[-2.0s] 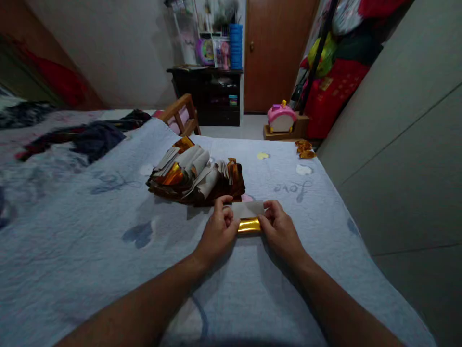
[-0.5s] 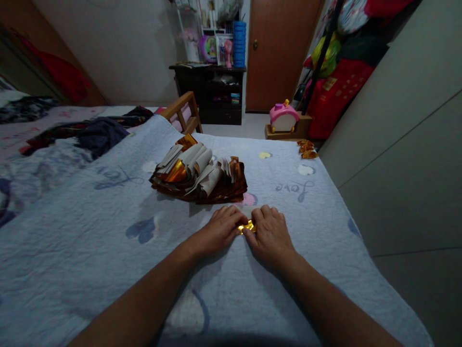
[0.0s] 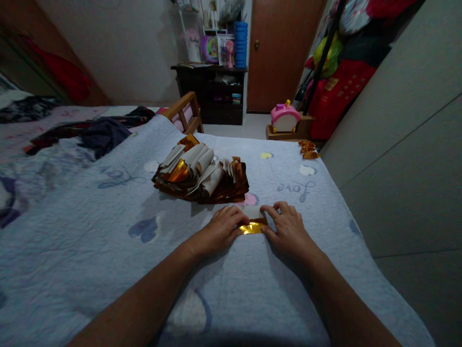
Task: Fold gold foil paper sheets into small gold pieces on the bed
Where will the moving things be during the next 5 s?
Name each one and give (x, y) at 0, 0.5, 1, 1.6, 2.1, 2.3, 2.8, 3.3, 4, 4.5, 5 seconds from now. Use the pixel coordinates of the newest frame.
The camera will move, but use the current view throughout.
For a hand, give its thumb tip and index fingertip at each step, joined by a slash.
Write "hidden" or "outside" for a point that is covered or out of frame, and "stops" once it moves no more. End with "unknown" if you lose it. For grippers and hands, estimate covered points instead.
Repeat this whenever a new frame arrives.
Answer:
left hand: (242, 229)/(250, 227) (241, 230)/(253, 225) (250, 236)/(249, 225) (244, 218)/(247, 220) (248, 217)/(248, 215) (247, 216)/(245, 213) (238, 220)/(248, 217) (251, 234)/(253, 231) (253, 228)/(254, 230) (252, 227)/(249, 231) (251, 226)/(246, 229)
right hand: (265, 226)/(261, 211) (271, 235)/(260, 223) (264, 229)/(255, 227) (264, 219)/(263, 223) (261, 219)/(257, 217) (265, 215)/(264, 217) (257, 226)/(255, 231) (259, 232)/(255, 233) (258, 226)/(257, 232) (259, 225)/(260, 231) (259, 224)/(261, 231)

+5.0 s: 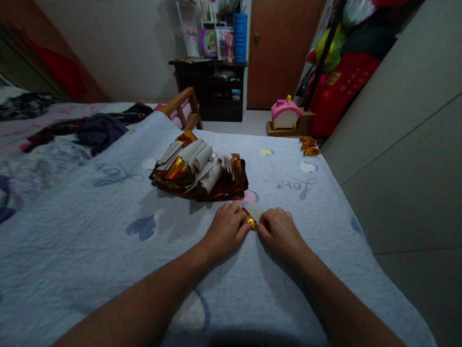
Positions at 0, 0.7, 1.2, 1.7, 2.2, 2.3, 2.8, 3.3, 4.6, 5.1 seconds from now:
gold foil paper sheet: (252, 217) (252, 217) (254, 217) (254, 216) (253, 216) (253, 217) (254, 217) (251, 216) (256, 226) (253, 225)
left hand: (250, 224)/(245, 227) (249, 225)/(247, 226) (248, 226)/(255, 226) (249, 227)/(255, 225) (249, 227)/(254, 225) (249, 226)/(254, 225) (248, 227)/(254, 227) (248, 227)/(248, 204) (253, 225)/(257, 213) (247, 221)/(250, 205)
right hand: (259, 222)/(261, 228) (259, 222)/(261, 226) (262, 222)/(262, 221) (253, 223)/(262, 216) (257, 224)/(258, 208) (259, 225)/(258, 206) (263, 221)/(258, 205) (257, 225)/(258, 199) (258, 218)/(257, 210) (258, 218)/(254, 211)

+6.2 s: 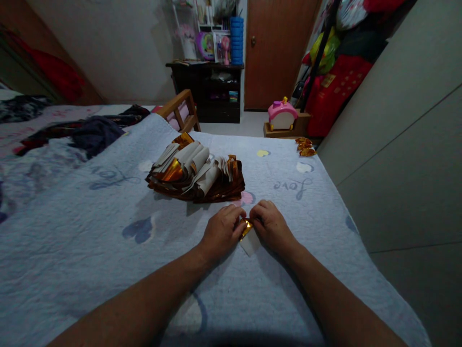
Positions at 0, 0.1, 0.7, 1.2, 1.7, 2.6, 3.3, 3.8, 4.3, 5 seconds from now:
left hand: (244, 223)/(245, 223) (244, 223)/(246, 220) (244, 223)/(245, 224) (245, 223)/(248, 223) (246, 223)/(250, 223) (248, 224)/(249, 224) (249, 224)/(250, 223) (253, 229)/(254, 225) stops
right hand: (255, 218)/(251, 222) (254, 218)/(250, 222) (253, 218)/(251, 222) (255, 218)/(250, 223) (255, 221)/(248, 224) (256, 223)/(250, 229) (255, 224)/(250, 229) (255, 226)/(250, 230) (265, 223)/(256, 219) (265, 224)/(255, 227)

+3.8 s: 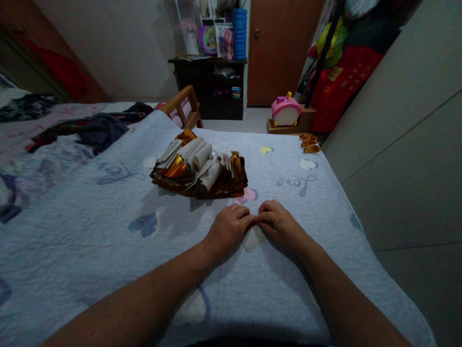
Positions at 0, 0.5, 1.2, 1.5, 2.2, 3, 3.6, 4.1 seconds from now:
gold foil paper sheet: (253, 233) (255, 231) (255, 227) (257, 225) (255, 224) (257, 224) (254, 229) (252, 229)
left hand: (256, 225)/(256, 221) (255, 224)/(256, 220) (253, 224)/(255, 222) (254, 225)/(256, 222) (252, 223)/(253, 224) (251, 227)/(253, 223) (249, 221)/(255, 220) (245, 220)/(246, 220)
right hand: (258, 223)/(252, 226) (267, 219)/(258, 215) (267, 220)/(258, 223) (268, 210)/(261, 211) (259, 212)/(259, 208) (263, 214)/(257, 198) (263, 212)/(262, 213) (258, 217)/(253, 219)

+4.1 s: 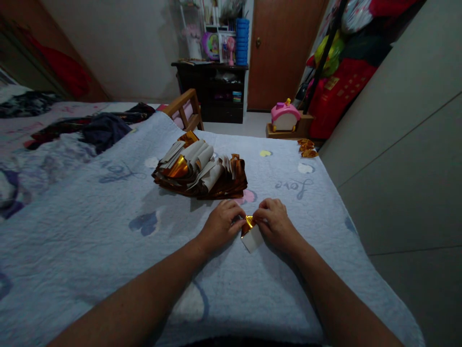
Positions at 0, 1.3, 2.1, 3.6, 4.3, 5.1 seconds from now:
gold foil paper sheet: (250, 230) (254, 235) (252, 229) (245, 222) (242, 223) (242, 224)
left hand: (243, 221)/(245, 221) (249, 229)/(245, 223) (249, 220)/(253, 219) (243, 218)/(248, 216) (243, 226)/(249, 220) (242, 229)/(250, 221)
right hand: (257, 219)/(252, 221) (264, 222)/(256, 224) (257, 217)/(257, 223) (244, 232)/(241, 235) (248, 227)/(246, 230) (249, 226)/(247, 228)

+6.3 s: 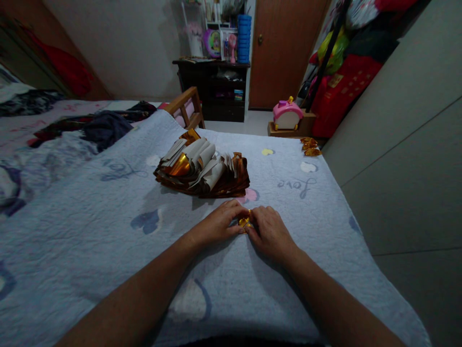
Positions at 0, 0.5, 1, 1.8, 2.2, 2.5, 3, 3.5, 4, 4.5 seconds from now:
left hand: (244, 229)/(251, 220) (244, 229)/(250, 219) (243, 230)/(250, 219) (241, 230)/(252, 219) (243, 229)/(256, 217) (241, 229)/(257, 217) (241, 227)/(257, 218) (246, 229)/(259, 224) stops
right hand: (250, 225)/(250, 225) (249, 225)/(250, 224) (252, 226)/(254, 212) (267, 217)/(266, 216) (266, 218)/(267, 220) (262, 216)/(264, 214) (263, 214)/(262, 214) (264, 215)/(263, 214) (260, 213)/(259, 209) (264, 220)/(257, 215)

